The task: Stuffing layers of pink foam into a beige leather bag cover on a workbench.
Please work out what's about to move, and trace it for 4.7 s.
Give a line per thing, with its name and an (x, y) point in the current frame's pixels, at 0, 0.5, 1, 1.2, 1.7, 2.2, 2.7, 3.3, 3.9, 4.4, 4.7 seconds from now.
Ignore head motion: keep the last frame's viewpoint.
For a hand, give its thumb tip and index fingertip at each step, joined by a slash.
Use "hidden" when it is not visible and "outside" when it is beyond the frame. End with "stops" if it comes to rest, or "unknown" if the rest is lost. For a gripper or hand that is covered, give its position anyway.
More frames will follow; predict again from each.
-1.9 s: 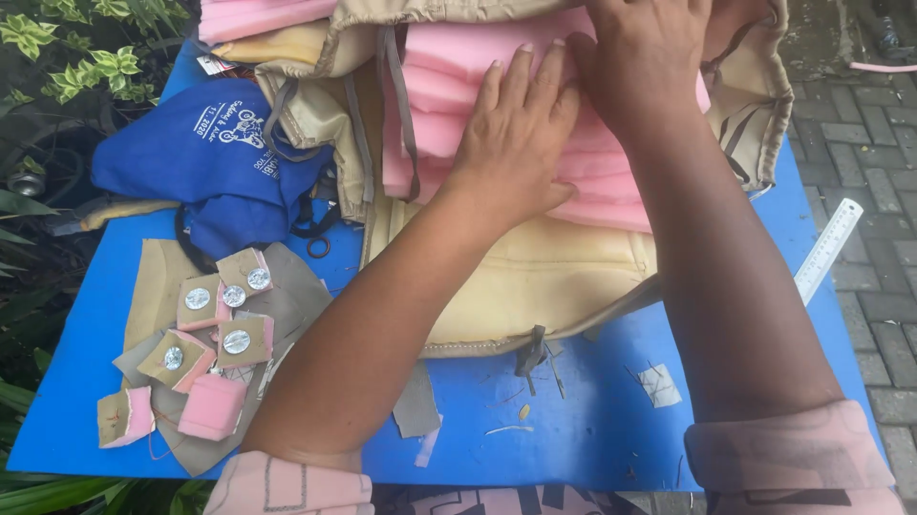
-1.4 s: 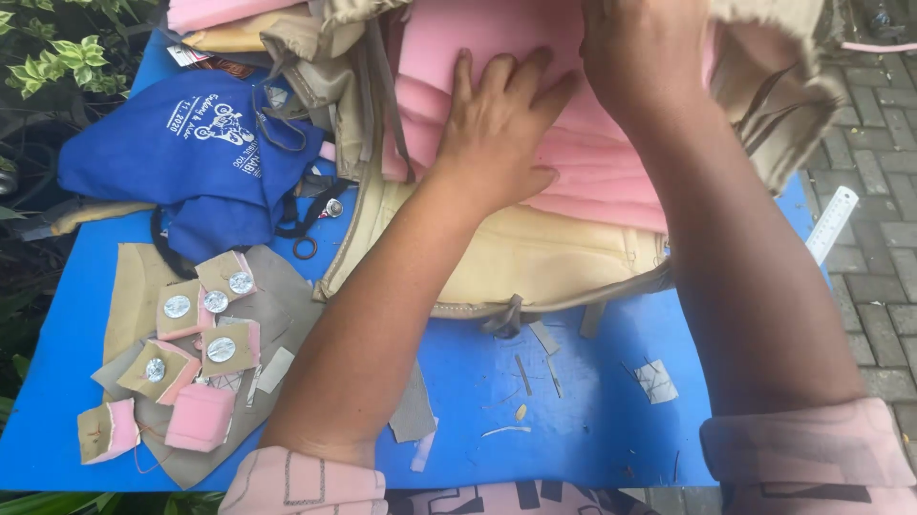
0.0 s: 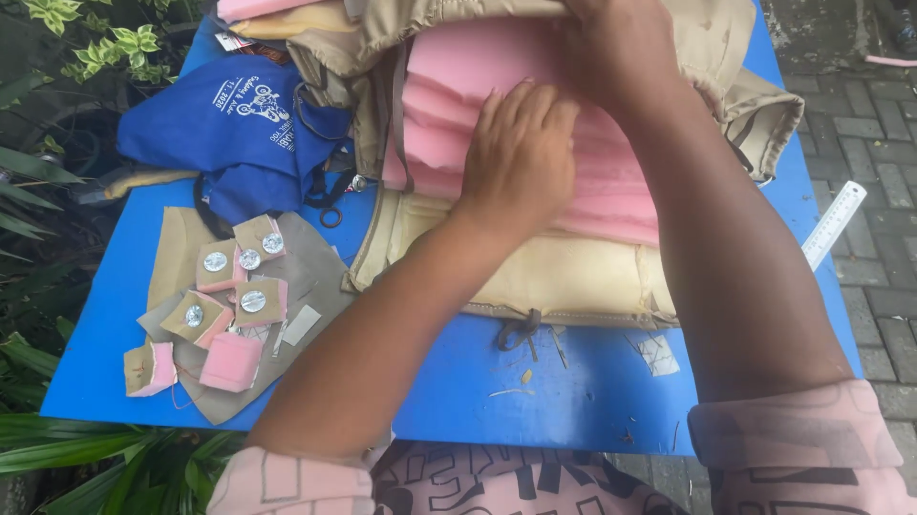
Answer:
beige leather bag cover: (530, 143) (536, 116) (544, 74) (543, 60) (542, 68) (554, 97) (549, 96) (531, 114) (549, 123) (534, 112) (534, 108)
stack of pink foam sheets: (530, 136) (542, 170) (547, 182) (551, 158) (549, 165) (560, 197) (536, 210) (545, 226) stops
left hand: (565, 145)/(569, 112) (596, 110)/(591, 60) (572, 139)/(578, 83) (563, 161)/(545, 132) (538, 186)/(543, 116) (561, 220)/(547, 170) (411, 152)/(438, 107) (578, 187)/(594, 132) (511, 186)/(571, 143) (566, 167)/(578, 170) (534, 203)/(581, 170)

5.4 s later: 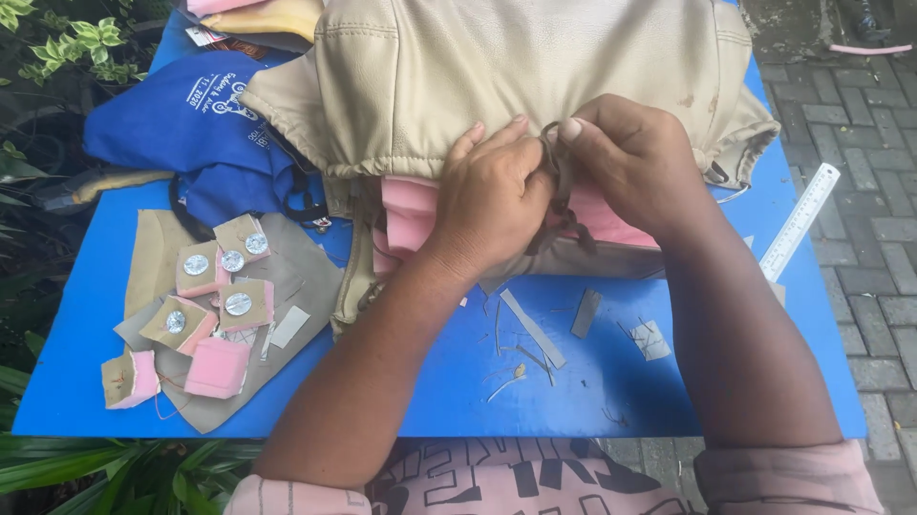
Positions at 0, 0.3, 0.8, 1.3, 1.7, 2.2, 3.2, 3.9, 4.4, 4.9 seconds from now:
left hand: (539, 169)/(538, 168) (545, 162)/(546, 156) (558, 191)/(549, 179) (554, 151)/(547, 142) (546, 149)/(538, 149) (553, 177)/(544, 170) (550, 190)/(540, 190) (579, 380)/(576, 370) (555, 275)/(557, 263) (552, 331)/(547, 317)
right hand: (567, 128)/(575, 152) (565, 227)/(569, 167) (711, 107)/(749, 91) (550, 179)/(570, 183) (560, 174)/(564, 172) (557, 152)/(563, 152) (576, 180)/(569, 175) (560, 264)/(551, 259) (566, 248)/(563, 242) (435, 324)/(420, 285)

